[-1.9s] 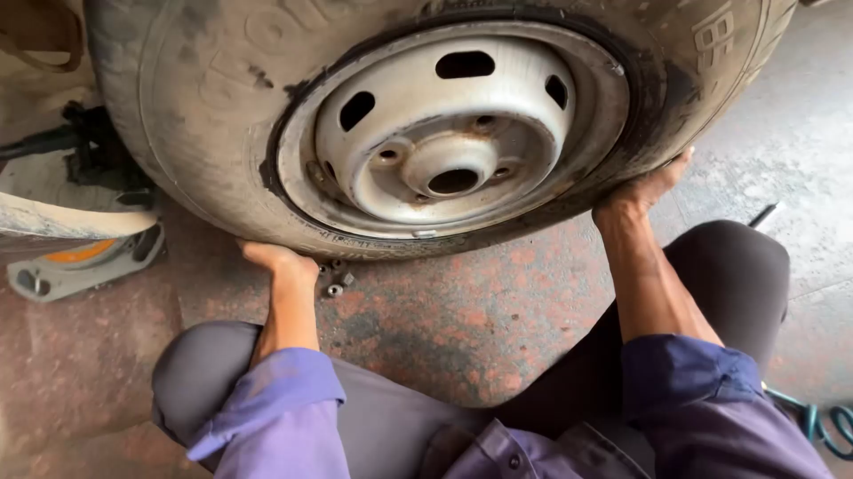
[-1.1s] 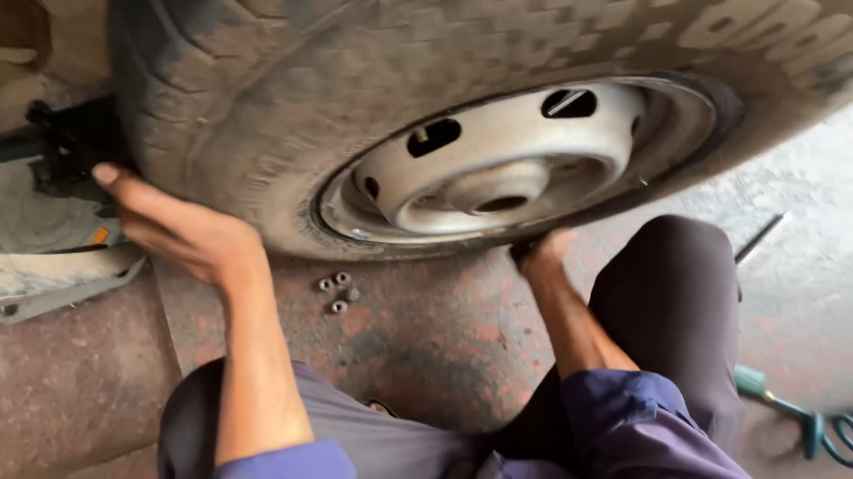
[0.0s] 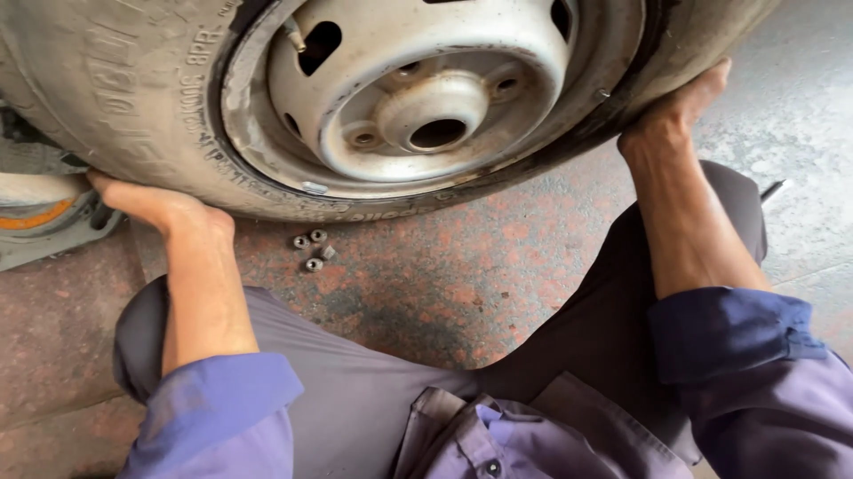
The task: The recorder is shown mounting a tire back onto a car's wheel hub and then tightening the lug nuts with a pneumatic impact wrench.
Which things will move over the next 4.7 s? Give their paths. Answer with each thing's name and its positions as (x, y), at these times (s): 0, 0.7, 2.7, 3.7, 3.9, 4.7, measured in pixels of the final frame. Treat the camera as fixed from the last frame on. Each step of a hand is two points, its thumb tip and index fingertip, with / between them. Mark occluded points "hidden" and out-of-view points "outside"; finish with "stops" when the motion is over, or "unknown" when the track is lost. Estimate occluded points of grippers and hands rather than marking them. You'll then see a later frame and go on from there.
tire on silver steel wheel: (420, 87) (418, 77) (416, 76) (427, 67) (423, 70) (413, 78)
steel lug nut: (328, 253) (328, 253) (328, 253) (470, 174) (505, 154) (481, 120)
left hand: (90, 175)/(126, 138) (88, 175)/(113, 132) (282, 221)/(324, 208) (344, 187)/(377, 178) (403, 153)/(389, 164) (431, 132)/(430, 140)
right hand: (727, 45)/(686, 22) (718, 70)/(662, 67) (644, 57)/(610, 26) (464, 207)/(480, 195) (490, 153)/(505, 144) (462, 103)/(475, 105)

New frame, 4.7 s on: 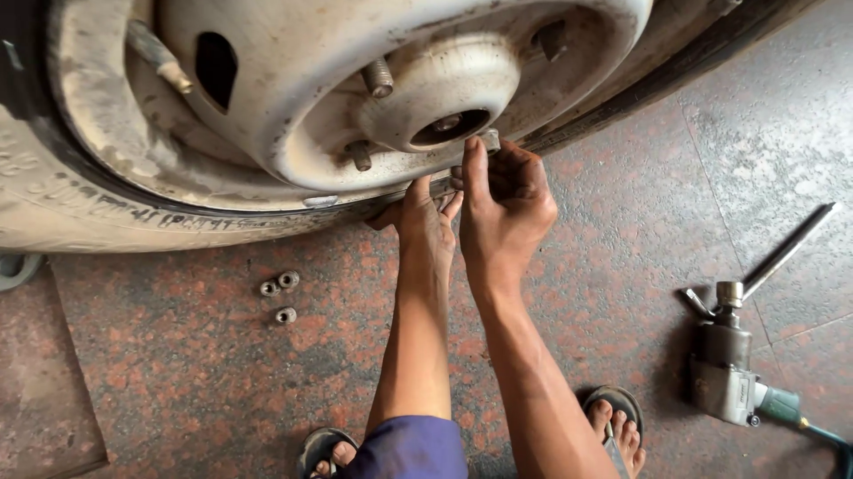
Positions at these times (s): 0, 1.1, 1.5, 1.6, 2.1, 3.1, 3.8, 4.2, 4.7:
steel lug nut: (489, 140) (476, 138) (473, 140) (477, 133) (472, 135) (469, 133) (460, 142) (466, 133) (469, 132)
left hand: (426, 159)/(423, 161) (422, 158)/(428, 164) (424, 160)/(436, 167) (425, 158)/(441, 164) (423, 157)/(436, 162) (420, 155)/(438, 166) (436, 182)/(453, 173) (423, 159)/(443, 147) (428, 158)/(448, 163)
right hand: (473, 147)/(490, 145) (513, 125)/(460, 151) (500, 134)/(471, 149) (498, 129)/(458, 157) (498, 136)/(453, 157) (489, 137)/(446, 160) (487, 123)/(444, 137) (487, 114)/(445, 144) (492, 119)/(452, 147)

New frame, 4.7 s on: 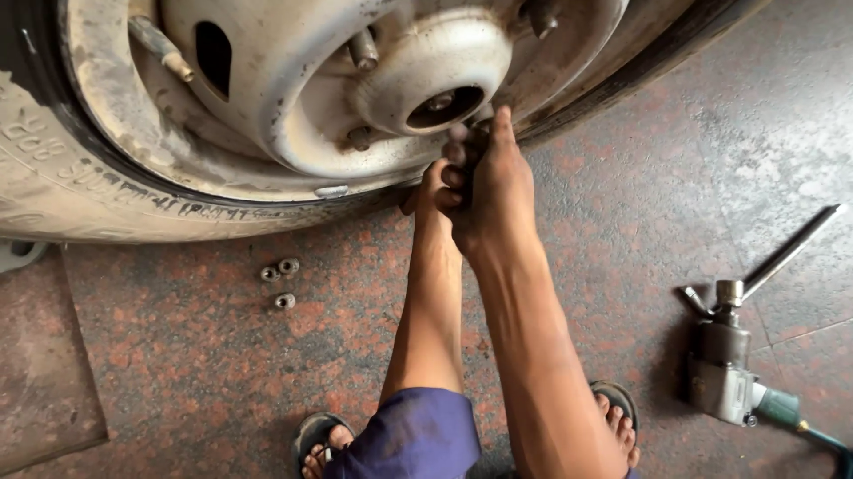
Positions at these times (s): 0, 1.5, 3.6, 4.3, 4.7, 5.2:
tire on silver steel wheel: (400, 77) outside stops
steel lug nut: (481, 124) (462, 83) stops
steel lug nut: (288, 266) (227, 286) hidden hidden hidden hidden
left hand: (438, 151)/(459, 156) (476, 272)/(456, 267) (359, 199)/(354, 195) (356, 236)/(368, 234) (364, 242)/(366, 240) (368, 239)/(372, 234)
right hand: (506, 109)/(463, 138) (273, 273)/(257, 242) outside/(383, 15) (282, 50)/(321, 99) (231, 108)/(320, 48) (282, 47)/(355, 75)

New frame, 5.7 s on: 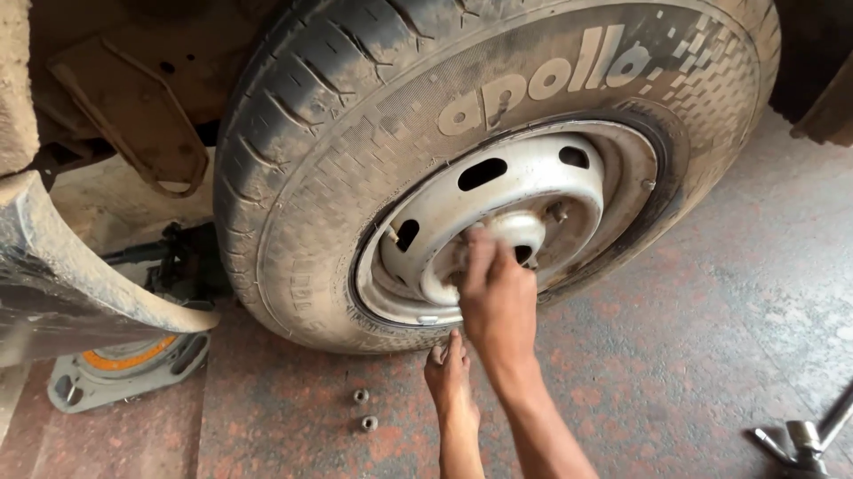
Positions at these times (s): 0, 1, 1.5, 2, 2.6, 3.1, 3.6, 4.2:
steel lug nut: (473, 236) (474, 234) (471, 217) (453, 226) (443, 217) (444, 211) (449, 205) (453, 207)
left hand: (454, 334)/(460, 344) (465, 304)/(457, 322) (477, 279)/(470, 300) (444, 310)/(439, 326) (426, 313)/(422, 329) (433, 307)/(427, 321) (435, 291)/(429, 307) (507, 237)/(491, 258)
right hand: (479, 246)/(472, 267) (479, 242)/(479, 245) (462, 220)/(477, 224) (467, 216)/(444, 232) (462, 207)/(438, 229) (463, 201)/(444, 220) (468, 198)/(440, 222) (475, 205)/(440, 224)

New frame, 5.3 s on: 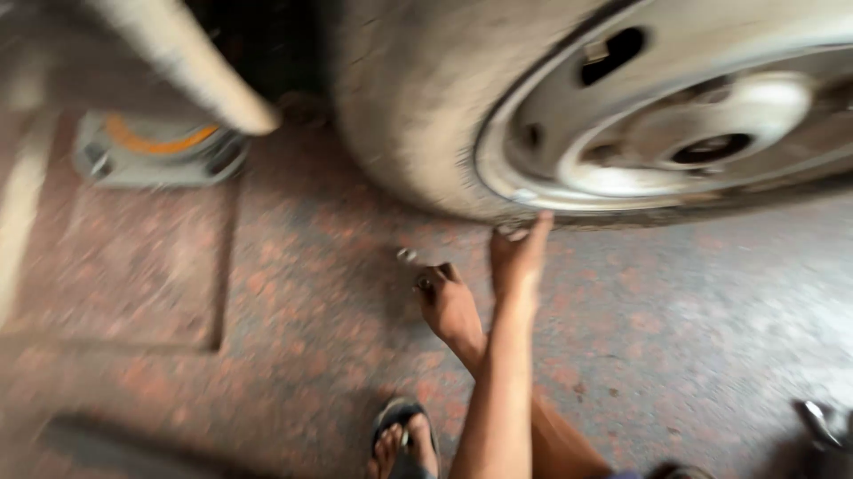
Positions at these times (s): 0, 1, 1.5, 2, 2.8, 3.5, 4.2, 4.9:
steel lug nut: (424, 282) (831, 84) outside outside outside (845, 79) outside outside
left hand: (546, 211)/(529, 211) (571, 214)/(558, 226) (563, 214)/(552, 220) (559, 214)/(551, 221) (560, 215)/(551, 219) (557, 218)/(547, 224) stops
right hand: (435, 263)/(440, 249) (833, 86)/(797, 114) outside/(836, 111) outside/(818, 99) (848, 85)/(829, 104) (842, 86)/(788, 125) (837, 73)/(835, 92) (839, 78)/(845, 86)

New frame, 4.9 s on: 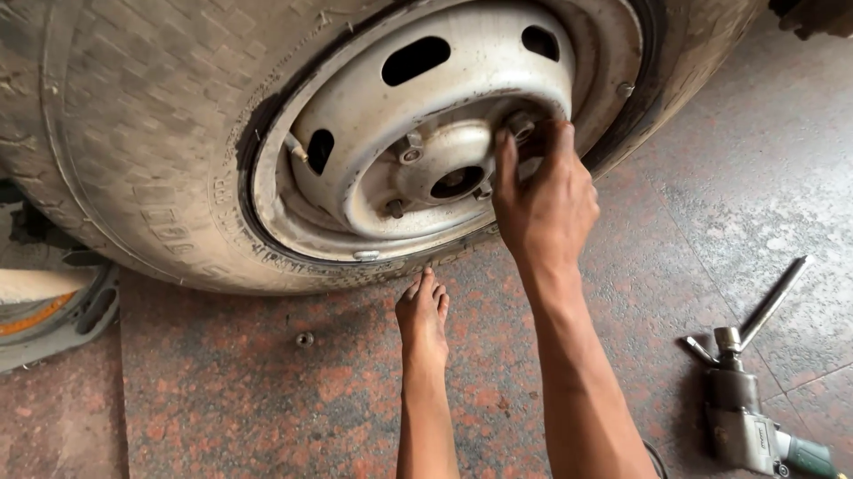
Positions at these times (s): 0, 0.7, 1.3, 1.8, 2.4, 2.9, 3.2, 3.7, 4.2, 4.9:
steel lug nut: (521, 129) (520, 127) (512, 113) (518, 120) (525, 130) stops
steel lug nut: (304, 339) (304, 339) (304, 339) (304, 339) (353, 331) (412, 229) (408, 225) (400, 223) (404, 214) (405, 212)
left hand: (427, 271)/(428, 274) (410, 251)/(409, 260) (411, 245)/(415, 263) (399, 245)/(381, 257) (385, 261)/(385, 259) (395, 257)/(401, 263) (387, 262)/(391, 267) (386, 262)/(387, 272) (392, 259)/(397, 278) (395, 260)/(400, 272)
right hand: (513, 127)/(539, 120) (521, 118)/(526, 120) (508, 115)/(528, 120) (512, 200)/(534, 180) (390, 309)/(399, 291) (410, 238)/(423, 218) (400, 232)/(414, 217) (395, 224)/(416, 214) (412, 211)/(407, 247) (394, 217)/(421, 204)

